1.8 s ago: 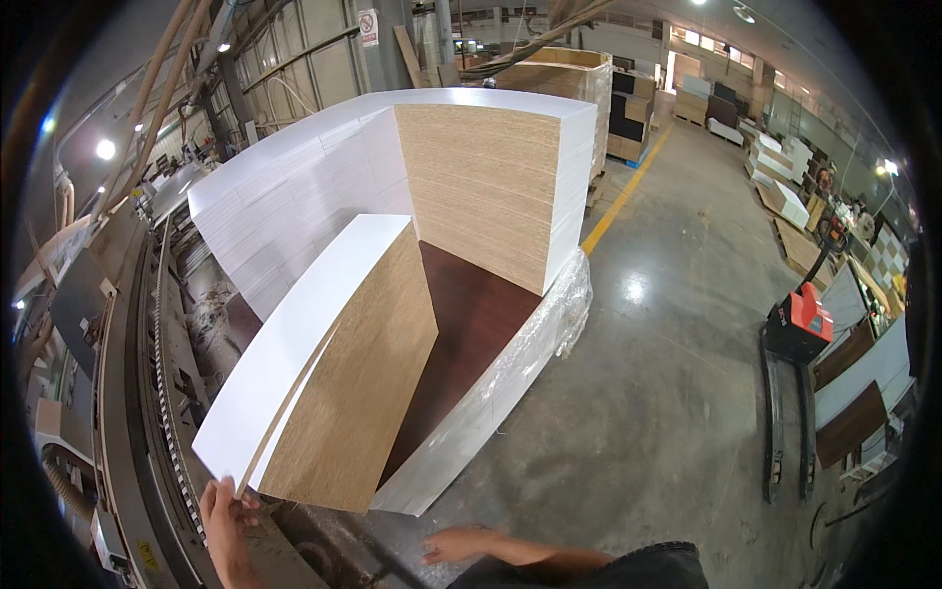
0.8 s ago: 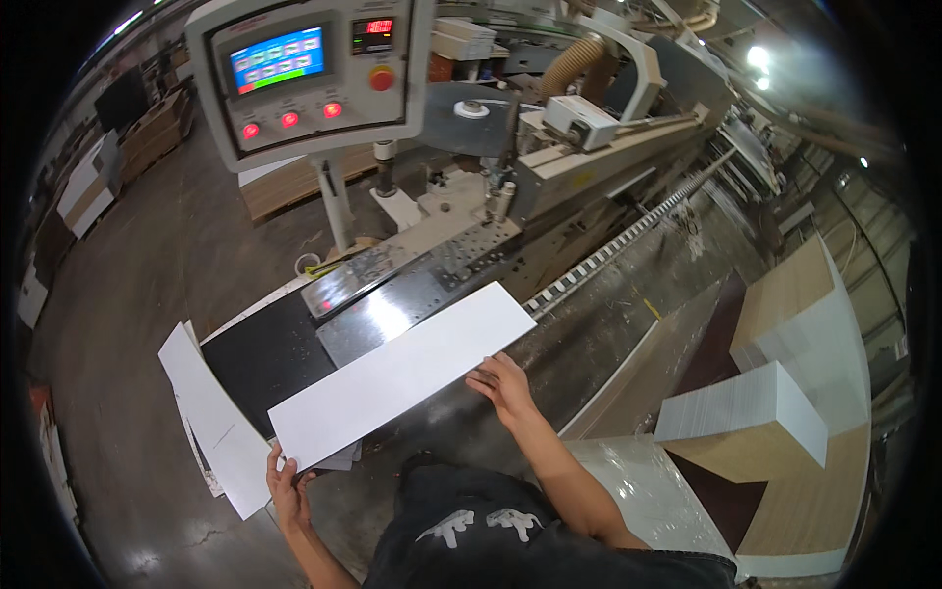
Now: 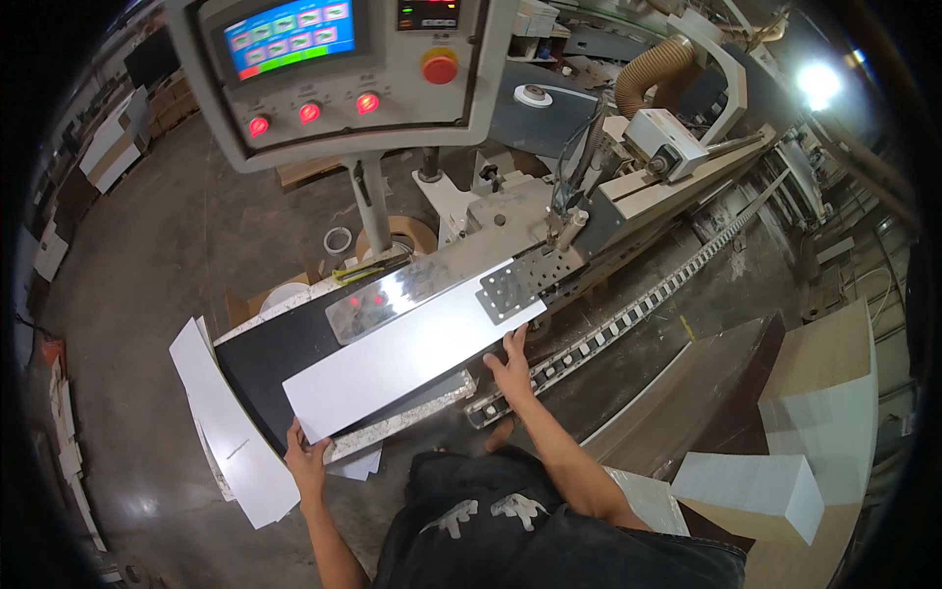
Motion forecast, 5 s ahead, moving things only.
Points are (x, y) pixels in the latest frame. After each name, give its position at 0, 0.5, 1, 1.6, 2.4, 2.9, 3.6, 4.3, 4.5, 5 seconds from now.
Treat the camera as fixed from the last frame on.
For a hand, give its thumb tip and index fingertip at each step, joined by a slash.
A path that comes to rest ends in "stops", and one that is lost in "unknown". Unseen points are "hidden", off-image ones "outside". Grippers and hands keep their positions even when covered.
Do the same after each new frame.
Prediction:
long white laminated board: (412, 353) (459, 329) (515, 307) (620, 264) hidden hidden hidden hidden hidden hidden
long white laminated board: (805, 501) (805, 501) (805, 501) (805, 501) (803, 494) (795, 490) (490, 431) (406, 358) (404, 355) (448, 340)
left hand: (325, 441)/(298, 417) (364, 424)/(337, 398) (449, 370)/(416, 347) (517, 393)/(520, 371) (780, 491)/(786, 473) (772, 469)/(761, 462) (335, 494)/(336, 477) (323, 447)/(295, 424) (320, 446)/(292, 424) (357, 431)/(330, 409)
right hand: (486, 355)/(511, 325) (529, 334)/(543, 306) (580, 304)/(564, 302) (591, 313)/(559, 307) (636, 532)/(633, 522) (686, 526)/(688, 510) (583, 436)/(570, 434) (473, 357)/(504, 330) (471, 361)/(501, 331) (521, 339)/(542, 313)

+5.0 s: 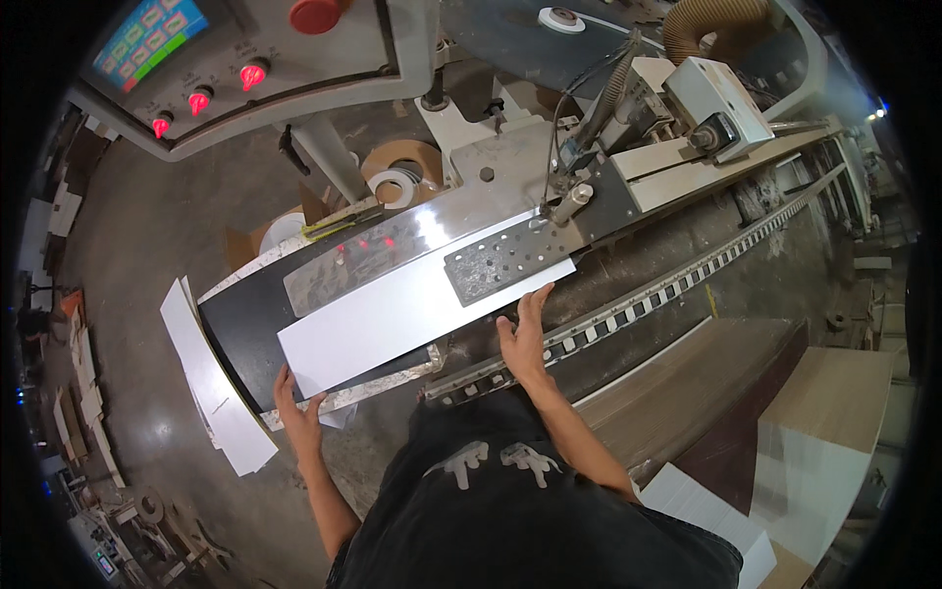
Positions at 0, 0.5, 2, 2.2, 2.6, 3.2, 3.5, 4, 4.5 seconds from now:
long white laminated board: (419, 306) (484, 280) hidden hidden hidden hidden hidden hidden hidden
long white laminated board: (757, 562) hidden (752, 565) (758, 555) (739, 566) (438, 453) (372, 376) (373, 318) (405, 308)
left hand: (321, 395)/(294, 373) (402, 350)/(370, 332) (721, 560)/(738, 543) (739, 533)/(751, 515) (690, 544)/(694, 524) (292, 474)/(293, 450) (281, 432)/(281, 415) (286, 398)/(267, 379) (297, 397)/(281, 390)
right hand: (502, 315)/(533, 286) (589, 272)/(594, 256) (589, 541)/(592, 530) (604, 561)/(608, 550) (646, 580)/(662, 561) (538, 457)/(530, 448) (444, 371)/(445, 362) (430, 339)/(471, 307) (464, 334)/(492, 301)

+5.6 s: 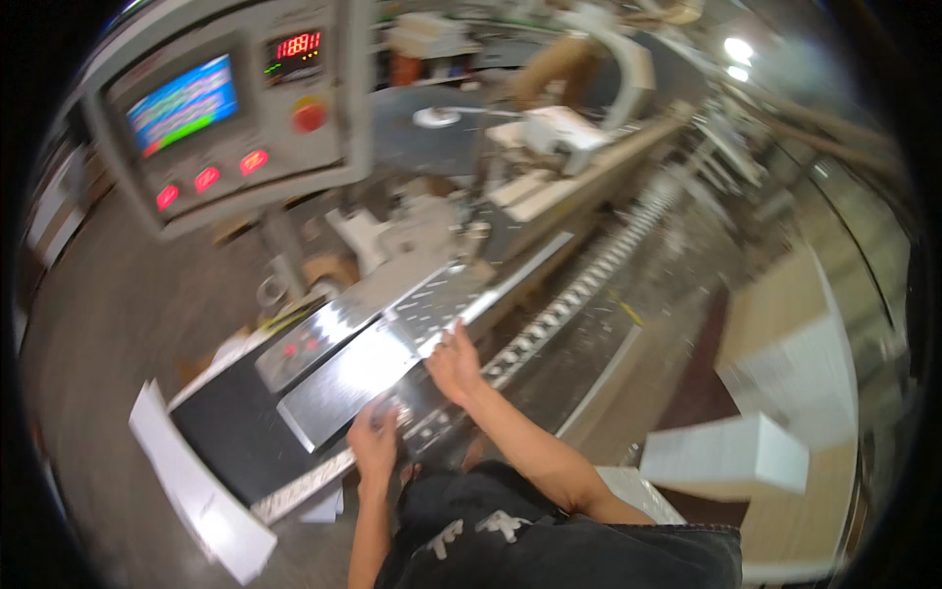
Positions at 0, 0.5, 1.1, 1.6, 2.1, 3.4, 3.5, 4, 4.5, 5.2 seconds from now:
long white laminated board: (782, 454) (782, 454) (789, 461) (779, 464) (527, 499) (366, 355) (386, 336) (456, 300) (473, 289) (643, 286)
left hand: (394, 409)/(383, 396) (600, 426)/(604, 401) (739, 444)/(740, 424) (689, 437)/(682, 428) (324, 518)/(325, 500) (288, 479)/(266, 470) (298, 469)/(276, 458) (357, 414)/(330, 409) (396, 387)/(384, 378) (616, 444)/(625, 438)
right hand: (461, 320)/(430, 326) (591, 448)/(574, 436) (650, 544)/(641, 533) (696, 523)/(689, 504) (590, 468)/(567, 457) (409, 386)/(433, 353) (423, 374)/(445, 343) (473, 320)/(488, 297) (453, 335)/(426, 338) (536, 465)/(535, 451)

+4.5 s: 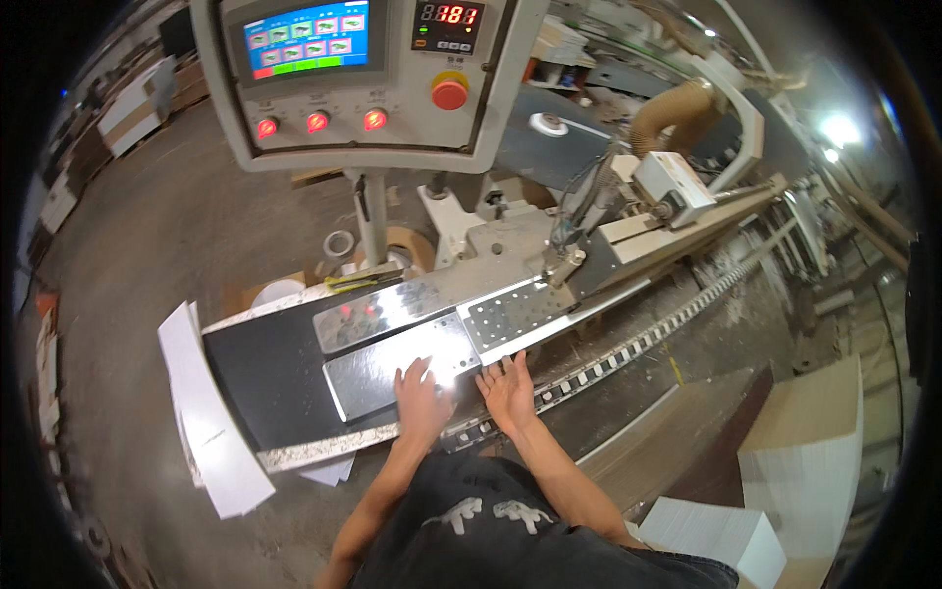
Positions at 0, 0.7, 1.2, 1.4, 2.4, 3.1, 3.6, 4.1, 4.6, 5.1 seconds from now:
long white laminated board: (567, 320) (719, 365) hidden hidden hidden hidden hidden hidden hidden hidden
long white laminated board: (761, 552) (761, 552) (761, 553) (765, 547) (753, 532) (722, 529) (457, 459) (390, 385) (415, 358) (484, 337)
left hand: (449, 384)/(440, 371) (641, 504)/(650, 500) (730, 544)/(742, 528) (741, 527)/(748, 511) (735, 495)/(738, 473) (679, 491)/(679, 459) (303, 469)/(302, 444) (288, 428)/(278, 407) (316, 444)/(287, 405) (389, 412)/(360, 373)
right hand: (522, 351)/(492, 344) (553, 495)/(556, 481) (579, 573)/(581, 566) (597, 577)/(599, 569) (695, 569)/(708, 558) (636, 571)/(659, 542) (546, 474)/(533, 461) (456, 381)/(466, 372) (466, 383)/(492, 359) (536, 345)/(549, 327)

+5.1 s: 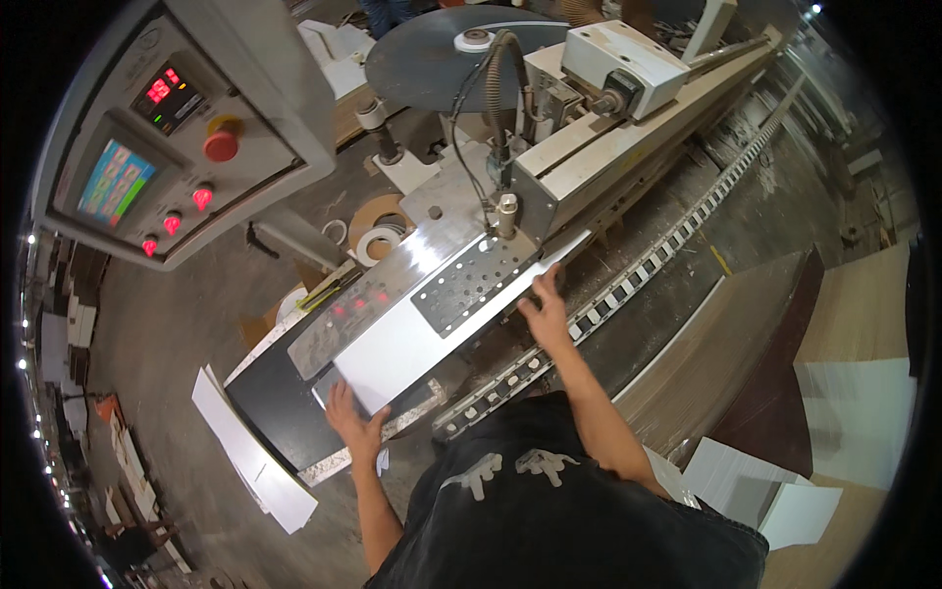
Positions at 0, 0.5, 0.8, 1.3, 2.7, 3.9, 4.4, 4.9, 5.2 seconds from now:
long white laminated board: (449, 317) (517, 281) (576, 240) hidden hidden hidden hidden hidden hidden
long white laminated board: (801, 514) (801, 514) (801, 514) (801, 514) (347, 497) (387, 354) (470, 324) (533, 308) (614, 335)
left hand: (388, 411)/(348, 384) (449, 374)/(415, 342) (458, 400)/(458, 374) (704, 521)/(712, 497) (320, 500)/(315, 485) (338, 452)/(312, 436) (388, 394)/(350, 381) (413, 373)/(397, 352) (544, 431)/(551, 405)
right hand: (522, 300)/(533, 273) (492, 337)/(472, 334) (504, 312)/(495, 310) (557, 497)/(568, 476) (429, 440)/(433, 435) (455, 367)/(476, 333) (505, 303)/(526, 280) (489, 313)/(471, 303) (550, 360)/(529, 343)

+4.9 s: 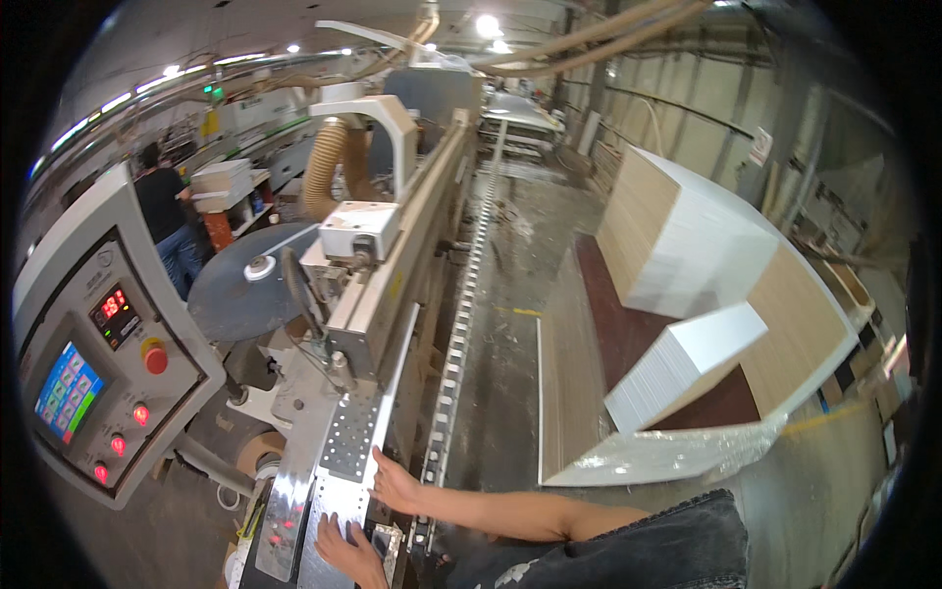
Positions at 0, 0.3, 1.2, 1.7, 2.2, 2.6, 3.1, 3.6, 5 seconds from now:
long white laminated board: (390, 398) (445, 376) hidden hidden hidden hidden hidden hidden hidden
long white laminated board: (718, 333) (718, 333) (715, 332) (634, 410) (402, 588) outside (326, 562) (337, 503) (436, 356)
left hand: (360, 523)/(337, 516) (464, 468)/(452, 448) (660, 356)/(644, 351) (474, 511)/(468, 503) outside outside outside outside (475, 497)/(468, 482)
right hand: (378, 445)/(365, 456) (443, 447)/(423, 454) (672, 467)/(653, 464) (679, 419)/(658, 414) (448, 537)/(439, 538) (386, 546)/(382, 530) (372, 534)/(372, 490) (391, 486)/(388, 451) (485, 486)/(470, 491)

